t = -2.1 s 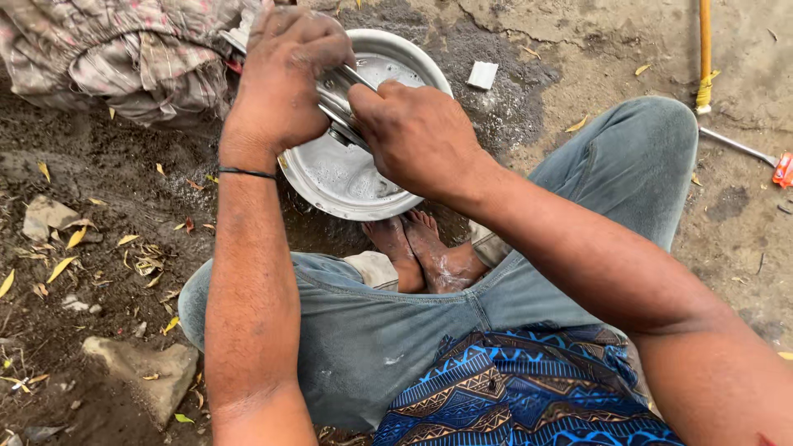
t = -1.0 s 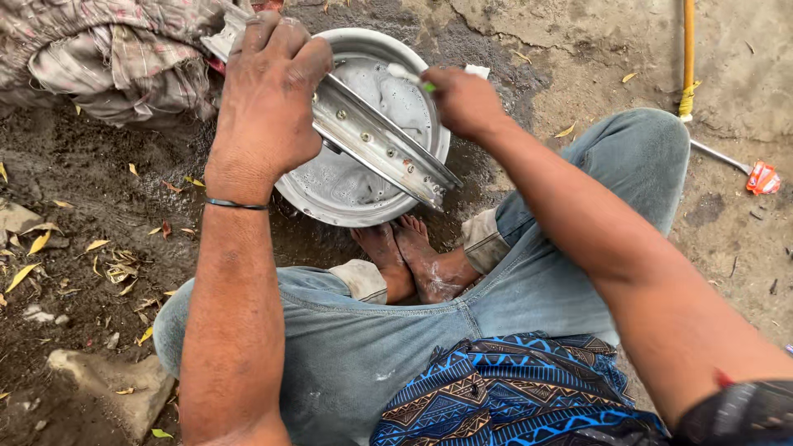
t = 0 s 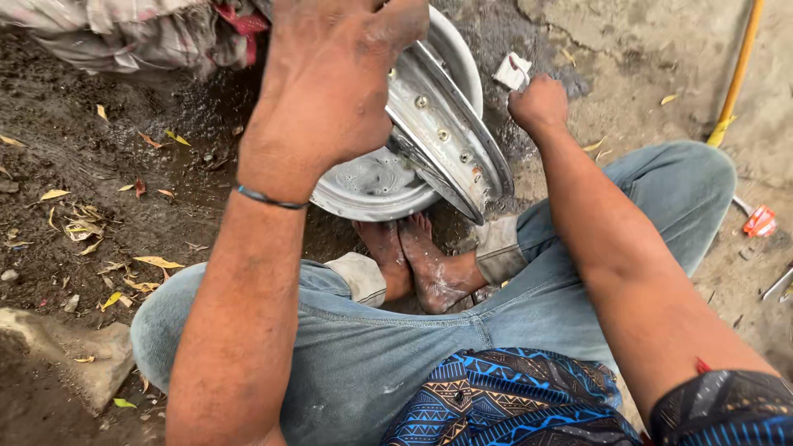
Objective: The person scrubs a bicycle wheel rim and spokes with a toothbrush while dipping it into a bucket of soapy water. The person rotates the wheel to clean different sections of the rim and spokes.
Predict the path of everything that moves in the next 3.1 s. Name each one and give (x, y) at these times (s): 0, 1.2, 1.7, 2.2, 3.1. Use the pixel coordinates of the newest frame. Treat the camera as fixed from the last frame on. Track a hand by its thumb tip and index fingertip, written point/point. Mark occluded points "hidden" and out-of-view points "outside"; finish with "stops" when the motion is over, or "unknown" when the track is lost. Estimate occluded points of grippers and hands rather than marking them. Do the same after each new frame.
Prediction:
silver spoked wheel rim: (399, 99) (386, 107) (386, 120) (383, 120) (378, 121)
white and green toothbrush: (522, 77) (484, 134) (448, 83) (413, 47) (387, 107)
left hand: (363, 71)/(403, 41) (365, 62)/(410, 33) (373, 67)/(401, 15) unknown
right hand: (515, 84)/(530, 81) (502, 160)/(516, 165) (477, 117)/(502, 128) (467, 86)/(483, 88) (404, 122)/(429, 116)

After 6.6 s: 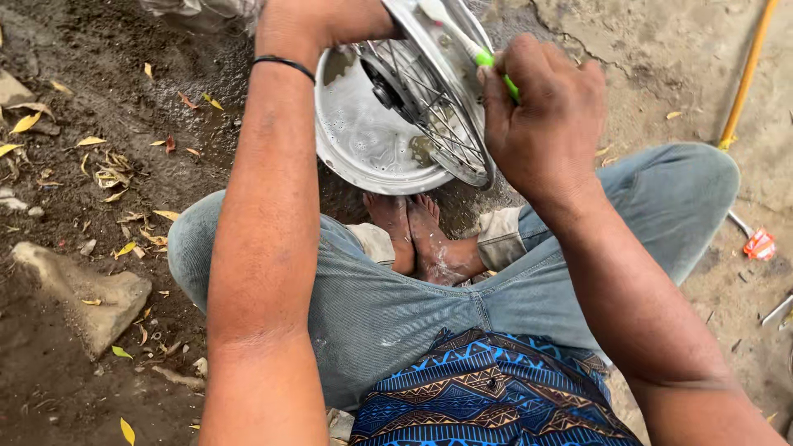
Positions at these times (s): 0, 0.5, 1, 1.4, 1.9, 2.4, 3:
silver spoked wheel rim: (409, 68) (405, 78) (427, 82) (453, 86) (452, 83) (448, 91) (446, 87)
white and green toothbrush: (480, 56) (496, 151) (525, 183) (476, 150) (483, 162) (497, 168) (519, 83)
left hand: (406, 20)/(388, 13) (395, 33)/(379, 17) unknown
right hand: (512, 104)/(528, 116) (500, 162)/(519, 174) (527, 194)/(530, 179) (495, 177)/(503, 186) (492, 165)/(504, 173) (501, 162)/(511, 175) (535, 115)/(556, 132)

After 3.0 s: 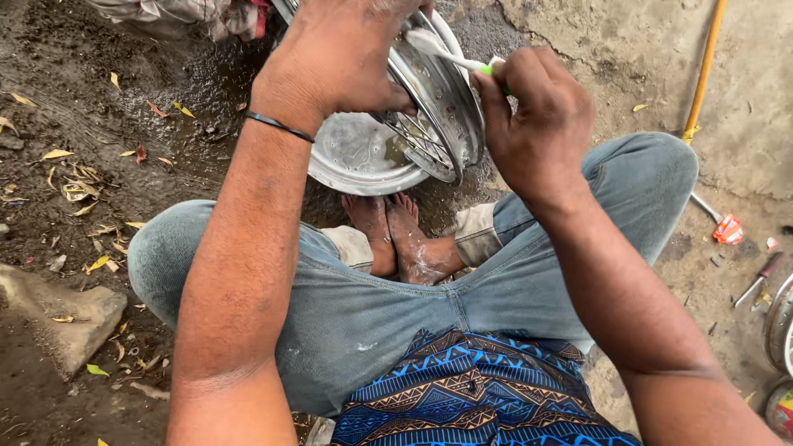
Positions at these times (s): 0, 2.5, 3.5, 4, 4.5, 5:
silver spoked wheel rim: (403, 77) hidden (407, 61) (412, 74) (408, 70) (404, 66)
white and green toothbrush: (477, 67) hidden hidden hidden (502, 133) (520, 175)

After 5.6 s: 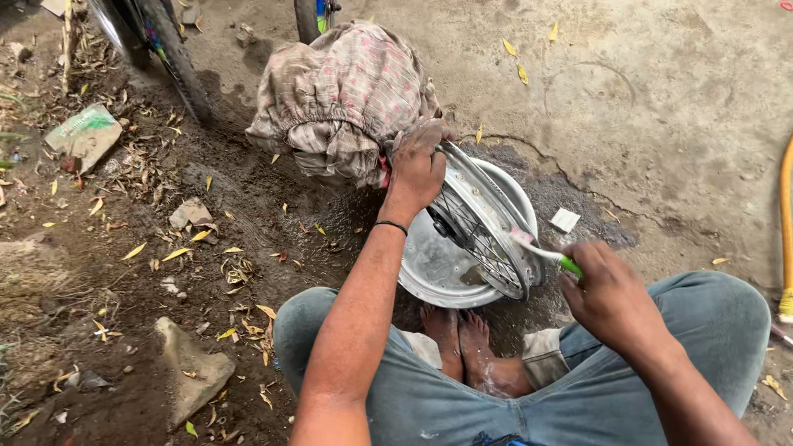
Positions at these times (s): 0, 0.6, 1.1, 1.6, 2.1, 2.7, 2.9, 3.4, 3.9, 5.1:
silver spoked wheel rim: (468, 213) (451, 193) (452, 186) (453, 188) (457, 192) (468, 199) (460, 189) (460, 190) (452, 188) (447, 196)
white and green toothbrush: (558, 258) (537, 257) (501, 247) (509, 242) (532, 274) (529, 287) (472, 218) (475, 221) (499, 224) (532, 266)
left hand: (439, 152)/(447, 140) (417, 134)/(428, 124) (414, 135)/(429, 128) (410, 135)/(424, 128) (440, 147)/(447, 127) (452, 175)/(472, 167) (445, 173)/(469, 162) (437, 174)/(463, 160) (436, 171)/(462, 162) (433, 173)/(456, 171)
right hand: (565, 274)/(571, 258) (548, 272)/(550, 264) (511, 252)/(522, 256) (508, 249)/(521, 258) (527, 270)/(539, 279) (524, 280)/(533, 286) (493, 245)/(508, 250) (492, 247)/(509, 251) (505, 247)/(523, 255) (524, 262)/(544, 276)

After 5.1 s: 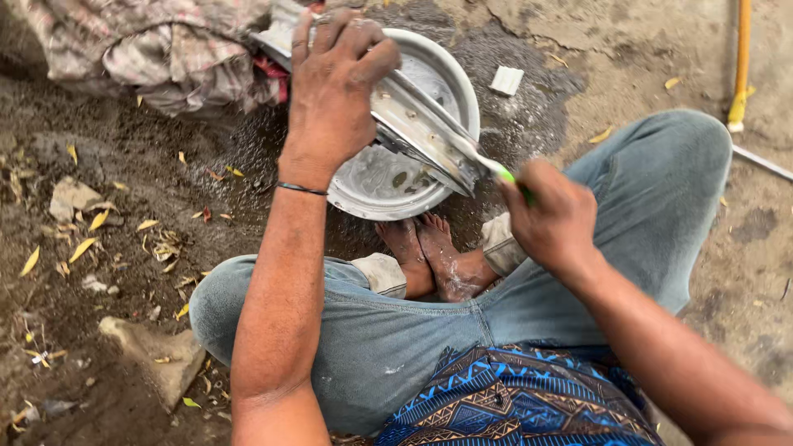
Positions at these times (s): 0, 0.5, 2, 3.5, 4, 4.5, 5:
white and green toothbrush: (501, 172) (482, 146) (453, 107) (416, 124) (420, 131) (427, 134) (449, 154)
left hand: (357, 77)/(384, 69) (355, 75)/(384, 72) (357, 76)/(386, 56) (347, 79)/(378, 66) (357, 87)/(378, 70) (359, 93)/(381, 71) (353, 90)/(379, 77)
right hand: (491, 169)/(517, 181) (478, 157)/(506, 169) (466, 126)/(494, 134) (451, 141)/(469, 136) (444, 156)/(466, 156) (443, 155)/(467, 157) (457, 168)/(477, 168)

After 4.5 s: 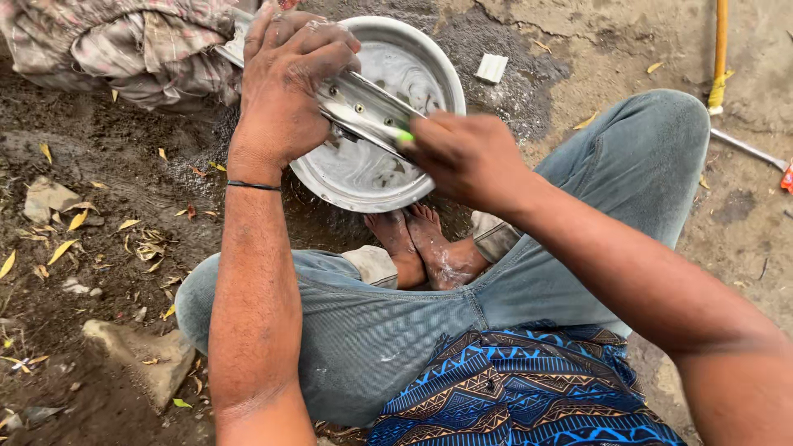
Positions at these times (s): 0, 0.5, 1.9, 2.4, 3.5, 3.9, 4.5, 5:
silver spoked wheel rim: (349, 104) (348, 109) (343, 101) (328, 113) (346, 105) (349, 100) (351, 116) (341, 104)
white and green toothbrush: (401, 135) (424, 155) (362, 118) hidden (411, 153) (408, 141) (420, 81) (509, 47)
left hand: (331, 94)/(351, 71) (324, 91)/(350, 77) (336, 87)/(353, 71) (334, 96)/(347, 80) (324, 101)/(342, 73) (332, 100)/(345, 70) (326, 106)/(341, 89) (341, 101)/(341, 82)
right hand: (418, 155)/(442, 157) (433, 168)/(452, 168) (400, 144)/(417, 143) (355, 113)/(352, 107) (431, 176)/(457, 179) (431, 168)/(456, 172) (430, 89)/(430, 79) (502, 61)/(517, 55)

